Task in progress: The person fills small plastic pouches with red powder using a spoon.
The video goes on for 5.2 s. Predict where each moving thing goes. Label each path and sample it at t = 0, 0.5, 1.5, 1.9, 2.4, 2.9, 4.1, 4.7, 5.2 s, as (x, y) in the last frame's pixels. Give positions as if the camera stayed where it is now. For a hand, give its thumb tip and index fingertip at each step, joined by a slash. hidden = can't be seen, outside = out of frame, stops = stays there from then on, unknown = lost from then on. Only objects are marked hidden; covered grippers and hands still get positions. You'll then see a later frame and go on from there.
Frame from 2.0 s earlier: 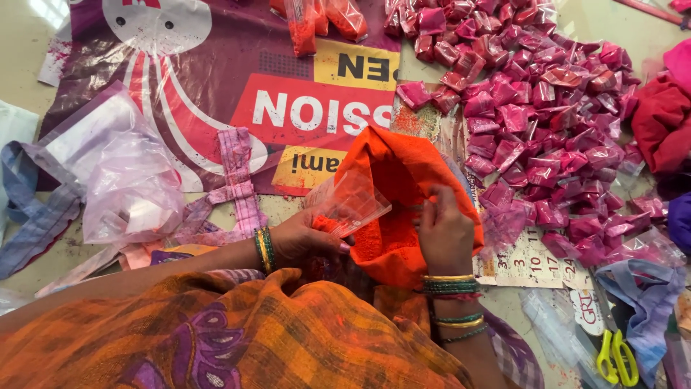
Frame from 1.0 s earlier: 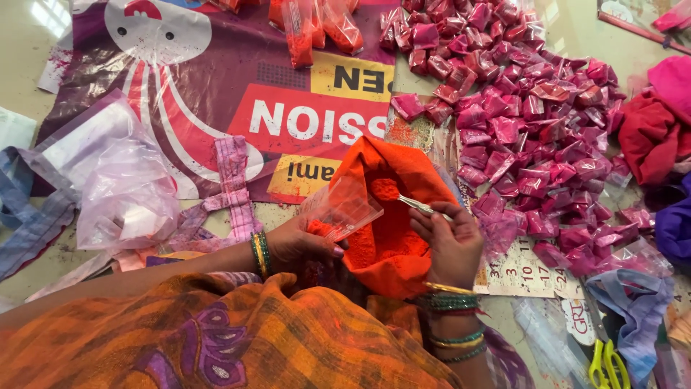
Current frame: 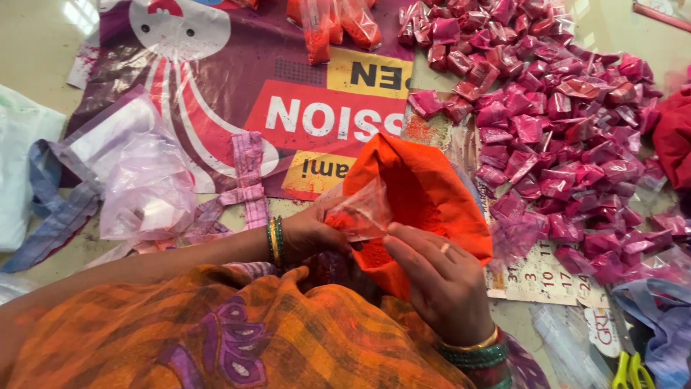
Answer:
small metal spoon: (373, 221) (412, 219) (427, 195) (392, 205) (416, 219) (411, 200) (371, 221) hidden hidden
small clear plastic pouch: (355, 214) (331, 190) (344, 207) (342, 207) (340, 210) (342, 214) (341, 213) (362, 214) (366, 246)
left hand: (345, 246)/(373, 206) (304, 163)/(352, 191) (321, 174)/(357, 212) (320, 170)/(360, 208) (316, 178)/(353, 218) (317, 183)/(352, 222) (318, 173)/(357, 199) (342, 201)/(361, 201) (351, 266)/(376, 243)
right hand: (414, 255)/(397, 234) (433, 217)/(429, 212) (472, 219)/(465, 207) (425, 237)/(416, 213) (428, 217)/(427, 211) (422, 202)/(416, 194) (405, 256)/(390, 233) (396, 240)/(410, 202) (405, 252)/(400, 248)

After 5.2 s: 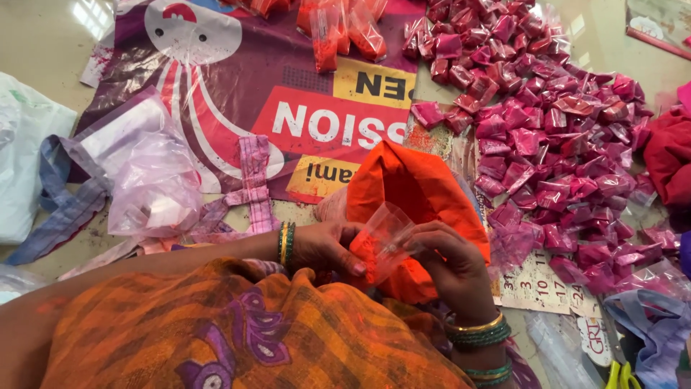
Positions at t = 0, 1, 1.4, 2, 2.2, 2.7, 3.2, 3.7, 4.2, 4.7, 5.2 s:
small clear plastic pouch: (378, 244) (405, 237) (391, 248) (372, 233) (361, 243) (289, 133) (295, 36) stops
left hand: (360, 265)/(383, 244) (376, 268)/(399, 222) (363, 278)/(376, 256) (354, 258)/(372, 230) (368, 264)/(385, 221) (290, 114)/(287, 115) (272, 102)/(269, 99) (198, 253)/(185, 243) (239, 216)/(219, 222) (273, 194)/(258, 199) (303, 185)/(293, 187)
right hand: (414, 252)/(410, 248) (405, 247)/(420, 220) (394, 269)/(396, 261) (396, 256)/(392, 251) (388, 259)/(384, 253) (408, 260)/(404, 247) (408, 258)/(404, 246) (412, 245)/(409, 235) (565, 350)/(575, 343) (573, 370)/(579, 378) (556, 361)/(562, 363)

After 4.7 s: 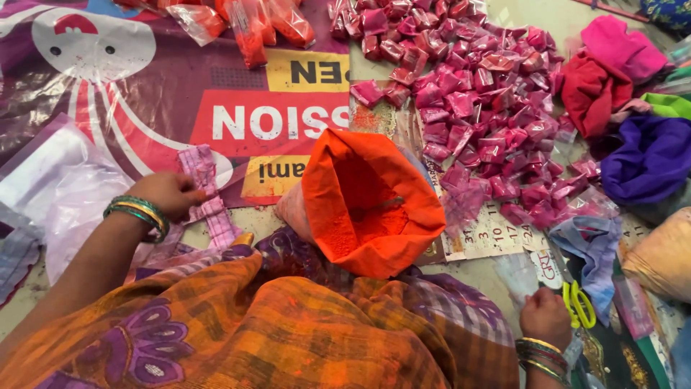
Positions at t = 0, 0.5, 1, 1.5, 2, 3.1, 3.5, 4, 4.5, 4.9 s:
small clear plastic pouch: hidden hidden hidden (515, 286) (509, 215) (358, 209) (320, 220) (306, 248) (305, 280) (310, 257)
left hand: (208, 196)/(195, 205) (234, 180)/(225, 184) (249, 168)/(245, 175) (290, 167)/(290, 171) (338, 221)/(342, 212) (314, 228)/(326, 221) (310, 220)/(317, 218) (317, 254)/(313, 252) (315, 256)/(301, 260) (307, 250)/(293, 244)
right hand: (526, 296)/(532, 301) (511, 292)/(517, 293) (518, 293)/(523, 296) (534, 300)/(539, 303) (520, 236)/(527, 235) (367, 219)/(366, 215) (383, 222)/(427, 200) (337, 264)/(309, 248) (327, 288)/(324, 276) (321, 282)/(317, 259)

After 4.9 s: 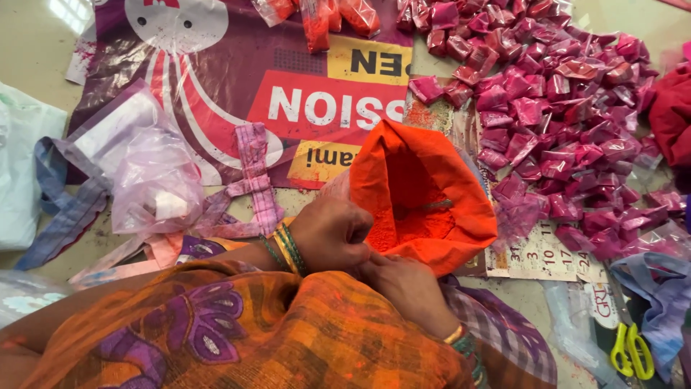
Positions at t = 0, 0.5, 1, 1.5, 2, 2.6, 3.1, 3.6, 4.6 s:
small metal spoon: (434, 205) (434, 205) (434, 205) (434, 205) hidden hidden (403, 191) (410, 185) (426, 195)
small clear plastic pouch: (365, 255) (376, 224) (366, 238) (367, 239) (361, 236) (356, 235) (353, 211) (349, 200) (349, 207)
left hand: (360, 247)/(346, 240) (373, 280)/(399, 199) (371, 265)/(374, 218) (363, 268)/(367, 216) (362, 267)/(368, 217) (358, 265)/(362, 215) (354, 241)/(353, 196) (349, 230)/(346, 183) (353, 240)/(350, 189)
right hand: (366, 281)/(363, 257) (372, 268)/(354, 253) (398, 271)/(390, 246) (427, 208)/(433, 193) (430, 214)/(436, 201) (422, 194)/(425, 191) (423, 192)/(420, 187) (460, 193)/(454, 186) (453, 192)/(445, 182)

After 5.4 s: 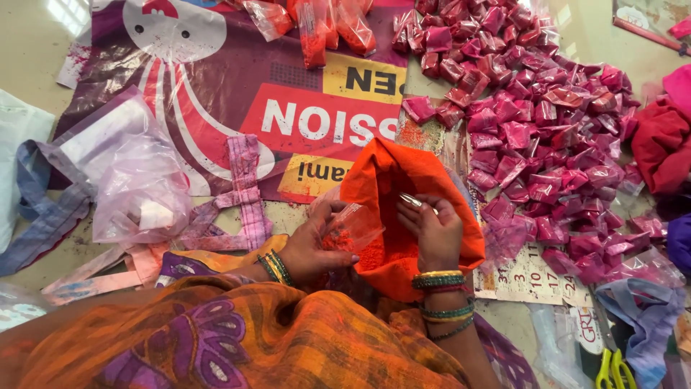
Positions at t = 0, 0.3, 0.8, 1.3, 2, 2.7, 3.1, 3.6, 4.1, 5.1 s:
small metal spoon: (410, 201) (406, 199) (413, 211) (418, 198) (398, 215) (406, 203) (417, 201) (381, 218) (417, 215) (403, 202)
small clear plastic pouch: (351, 228) (346, 220) (348, 219) (344, 219) (344, 215) (344, 215) (347, 210) (346, 211) (340, 210) (342, 205)
left hand: (352, 260)/(351, 210) (351, 250)/(348, 199) (352, 248)/(346, 196) (347, 248)/(345, 197) (346, 244)/(341, 195) (346, 243)/(342, 193) (351, 240)/(348, 190) (350, 242)/(348, 187) (342, 238)/(339, 186) (347, 232)/(340, 183)
right hand: (426, 204)/(419, 198) (433, 210)/(425, 202) (456, 223)/(441, 214) (438, 224)/(430, 204) (409, 211)/(403, 205) (426, 213)/(419, 205) (452, 220)/(441, 206) (412, 233)/(400, 216) (436, 215)/(429, 204) (417, 210)/(413, 201)

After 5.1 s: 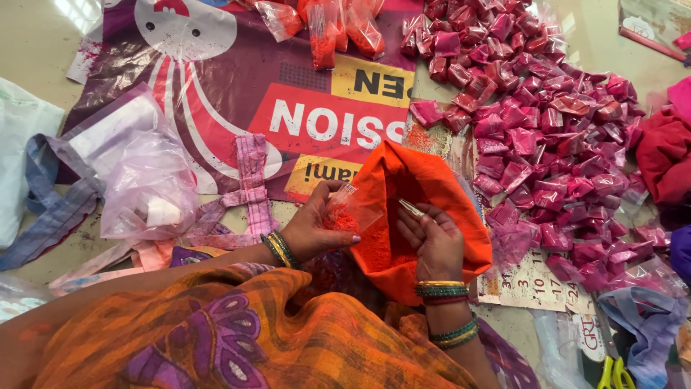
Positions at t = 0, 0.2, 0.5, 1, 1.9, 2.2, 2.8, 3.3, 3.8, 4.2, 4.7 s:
small metal spoon: (410, 209) (414, 205) (422, 204) (407, 215) (419, 222) (422, 223) (429, 210) (376, 227) hidden hidden hidden
small clear plastic pouch: (351, 211) (352, 210) (353, 210) (360, 214) (351, 215) (349, 214) (355, 214) (356, 219) (354, 217) (358, 225) (367, 260)
left hand: (355, 238)/(350, 188) (355, 238)/(350, 186) (357, 238)/(353, 186) (361, 245)/(360, 190) (357, 241)/(355, 194) (354, 239)/(351, 191) (359, 243)/(360, 193) (359, 246)/(360, 198) (358, 247)/(358, 195) (367, 254)/(362, 197) (360, 298)/(384, 244)
right hand: (425, 217)/(421, 208) (437, 219)/(431, 209) (453, 223)/(444, 210) (445, 228)/(429, 217) (417, 227)/(417, 219) (427, 223)/(420, 218) (470, 221)/(456, 211) (409, 248)/(388, 229) (426, 232)/(424, 222) (362, 247)/(365, 235) (397, 263)/(395, 254)

